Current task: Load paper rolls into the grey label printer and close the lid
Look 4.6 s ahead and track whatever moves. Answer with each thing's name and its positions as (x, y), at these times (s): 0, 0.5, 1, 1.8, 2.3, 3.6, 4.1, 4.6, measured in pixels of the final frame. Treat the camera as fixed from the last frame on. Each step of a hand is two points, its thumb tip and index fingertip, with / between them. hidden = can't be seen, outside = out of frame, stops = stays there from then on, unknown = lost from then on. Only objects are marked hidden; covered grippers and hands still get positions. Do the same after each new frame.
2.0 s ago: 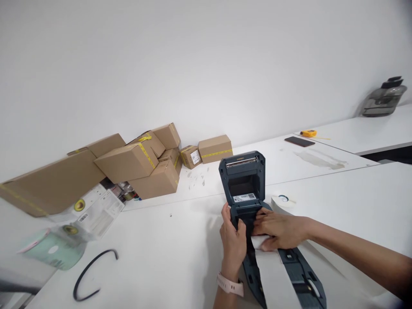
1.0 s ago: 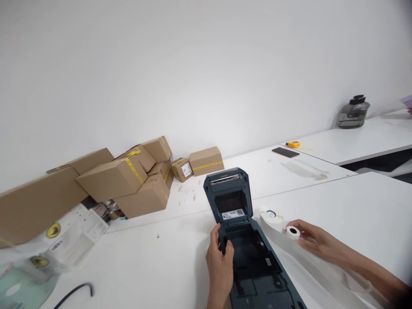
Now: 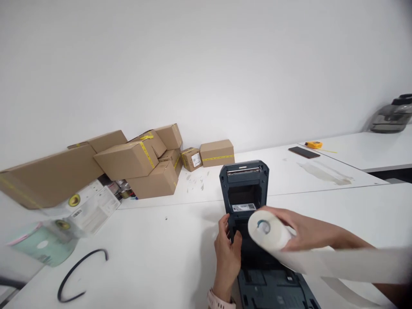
grey label printer: (256, 240) (255, 240) (257, 243) (277, 279) (271, 276) (272, 277) (272, 270) (274, 274)
large wide white label roll: (268, 231) (258, 249) (258, 248) hidden hidden hidden hidden hidden
left hand: (238, 228)/(231, 215) (234, 230)/(228, 214) (244, 240)/(243, 230) (219, 261)/(215, 236) (263, 302)/(236, 268) unknown
right hand: (279, 250)/(255, 221) (267, 272)/(245, 239) (254, 255)/(244, 237) (313, 285)/(281, 268) (308, 295)/(296, 255) (312, 303)/(288, 281) (289, 306)/(278, 289) outside/(312, 286)

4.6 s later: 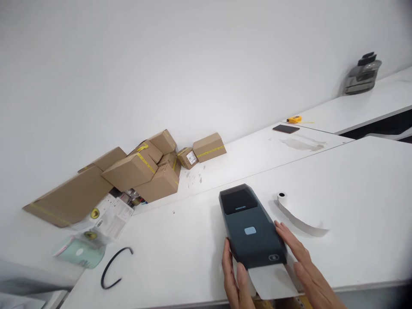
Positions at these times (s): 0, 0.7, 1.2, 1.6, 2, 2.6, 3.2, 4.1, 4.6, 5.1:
grey label printer: (250, 227) (249, 227) (248, 217) (243, 212) (241, 210) (243, 213) stops
small narrow white paper roll: (281, 199) (281, 199) (281, 199) (281, 199) (281, 199) (281, 199) (281, 199) (281, 199) (264, 210) (245, 221)
large wide white label roll: hidden hidden (242, 212) (242, 212) (242, 212) (242, 213) (276, 194) (258, 184) stops
left hand: (236, 259)/(227, 241) (237, 261)/(227, 244) (214, 226)/(215, 212) (223, 203)/(221, 198) (225, 205)/(226, 204) (225, 205)/(213, 197) (225, 205)/(212, 196) (226, 204)/(214, 196) (226, 205)/(218, 198) (229, 206)/(222, 197)
right hand: (285, 254)/(273, 227) (292, 244)/(278, 222) (268, 214)/(258, 190) (240, 156)/(232, 153) (234, 151)/(232, 149) (243, 226)/(231, 206) (285, 200)/(255, 186) (277, 183)/(267, 177) unknown

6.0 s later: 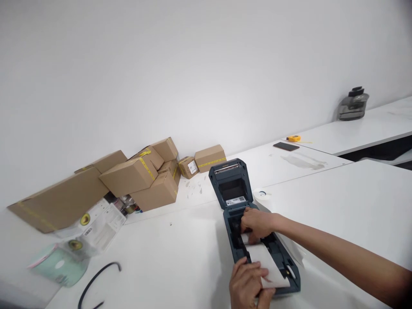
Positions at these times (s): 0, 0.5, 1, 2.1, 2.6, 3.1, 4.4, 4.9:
grey label printer: (248, 230) (250, 227) (257, 244) (261, 246) (257, 248) (258, 240) (245, 224) (244, 223)
left hand: (268, 282)/(271, 282) (273, 295)/(278, 303) unknown
right hand: (252, 242)/(249, 239) (238, 151)/(228, 155) (282, 272)/(263, 258) (304, 305)/(277, 267) (273, 267)/(261, 251) (301, 271)/(284, 236) (248, 224)/(246, 230) (248, 242)/(243, 240)

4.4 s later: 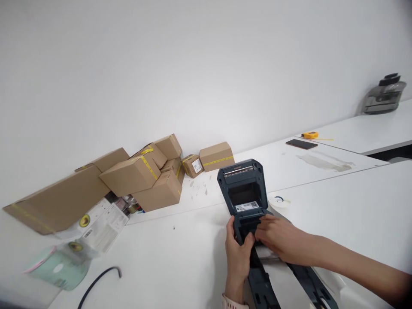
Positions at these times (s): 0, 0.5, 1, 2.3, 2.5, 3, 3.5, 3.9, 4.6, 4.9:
grey label printer: (259, 237) (258, 236) (258, 233) (261, 237) (259, 237) (259, 238) (262, 239) (272, 253) (280, 270) (285, 283)
small narrow white paper roll: (264, 250) (264, 255) hidden hidden hidden (327, 227) stops
large wide white label roll: (279, 205) (279, 205) (279, 205) (265, 228) (262, 242) (264, 246) (263, 244) (263, 244) hidden hidden
left hand: (250, 232)/(235, 216) (243, 231)/(228, 216) (244, 230)/(228, 217) (242, 232)/(239, 221) (241, 234)/(246, 229) (240, 234)/(244, 229) (242, 234)/(246, 228) (217, 231)/(218, 226) (273, 292)/(240, 260) (276, 299)/(244, 263)
right hand: (265, 239)/(262, 246) (266, 263)/(258, 257) unknown

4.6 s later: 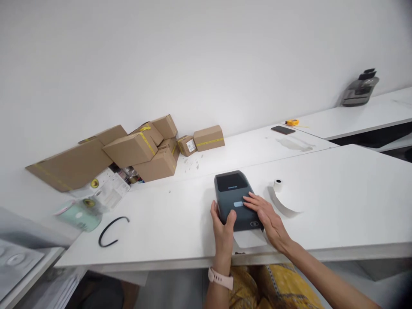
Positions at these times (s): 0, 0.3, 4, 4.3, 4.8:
grey label printer: (237, 201) (238, 205) hidden hidden (241, 210)

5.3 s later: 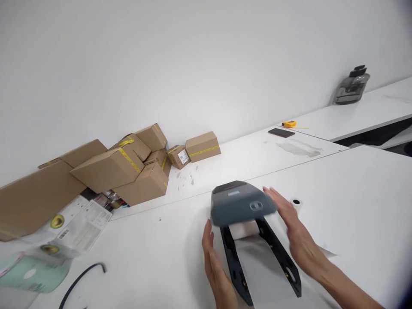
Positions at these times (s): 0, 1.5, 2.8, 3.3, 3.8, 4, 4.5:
grey label printer: (248, 230) (241, 225) (241, 223) (243, 223) (241, 222) stops
large wide white label roll: (243, 229) (240, 225) (243, 231) (288, 214) (330, 199) (298, 187) (265, 186)
left hand: (208, 242)/(206, 223) (229, 251)/(219, 238) (223, 239)/(217, 217) (224, 237)/(219, 219) stops
right hand: (287, 225)/(266, 194) (242, 243)/(227, 215) (252, 247)/(229, 223) unknown

